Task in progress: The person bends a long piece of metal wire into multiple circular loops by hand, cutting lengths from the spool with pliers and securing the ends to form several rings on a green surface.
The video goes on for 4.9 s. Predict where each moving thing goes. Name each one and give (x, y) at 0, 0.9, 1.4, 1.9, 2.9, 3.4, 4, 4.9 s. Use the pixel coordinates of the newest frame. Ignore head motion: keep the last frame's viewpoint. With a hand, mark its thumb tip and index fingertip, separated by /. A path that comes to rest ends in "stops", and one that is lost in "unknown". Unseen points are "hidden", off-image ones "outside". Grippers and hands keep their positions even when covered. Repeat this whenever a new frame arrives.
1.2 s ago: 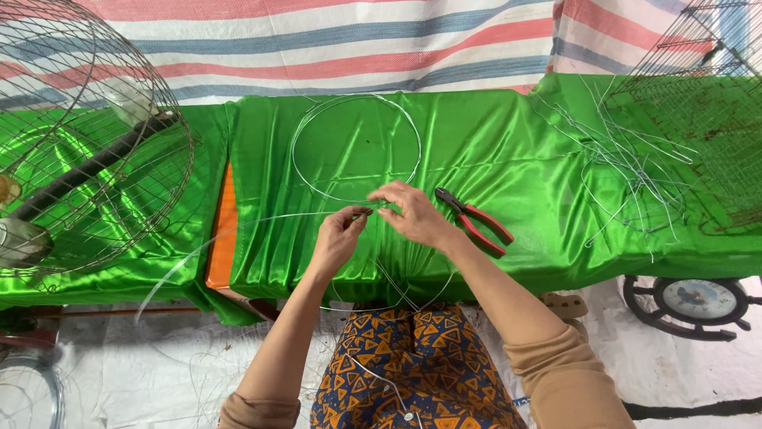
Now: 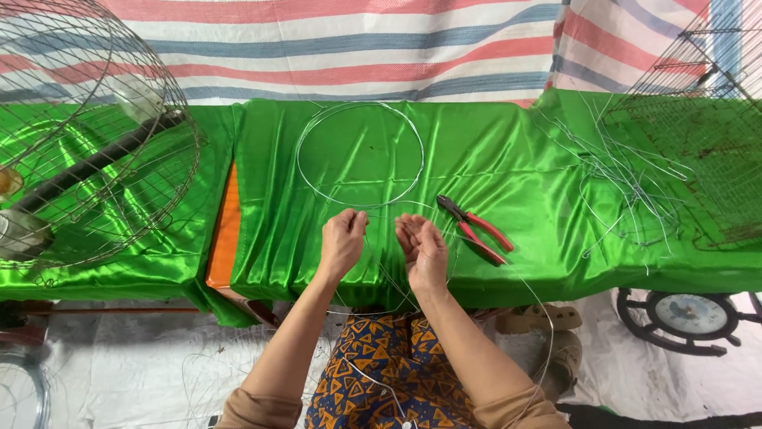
long thin metal wire: (393, 216) (391, 226) (391, 227) (396, 242) (397, 258) (393, 259) (389, 259) (384, 254)
left hand: (364, 217)/(368, 228) (361, 227)/(376, 239) (368, 231)/(377, 250) (361, 237)/(373, 253) (387, 260)/(394, 282) (384, 266)/(380, 286) (378, 261)/(387, 274) (372, 257)/(382, 262)
right hand: (429, 221)/(415, 216) (429, 225)/(419, 220) (421, 231)/(413, 219) (420, 248)/(428, 252) (390, 260)/(393, 260) (392, 265)/(394, 278) (391, 260)/(389, 276) (385, 255)/(378, 256)

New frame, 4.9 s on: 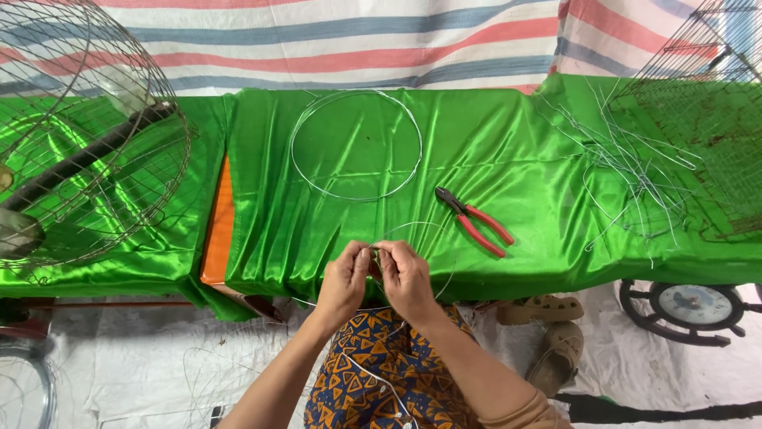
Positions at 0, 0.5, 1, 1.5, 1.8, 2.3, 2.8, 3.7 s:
long thin metal wire: (381, 248) (380, 252) (377, 249) (369, 225) (375, 222) (387, 240) (392, 246) (419, 271)
left hand: (368, 251)/(379, 256) (361, 240)/(372, 240) (361, 236)/(372, 237) (311, 219)/(323, 219) (312, 227)/(320, 224) (324, 240)/(336, 239) (340, 242)/(351, 245) (383, 244)/(377, 244)
right hand: (381, 249)/(375, 250) (382, 254)/(378, 249) (377, 266)/(373, 259) (415, 240)/(412, 224) (424, 231)/(441, 207) (469, 219)/(459, 213) (483, 153)/(473, 154) (408, 139)/(406, 138)

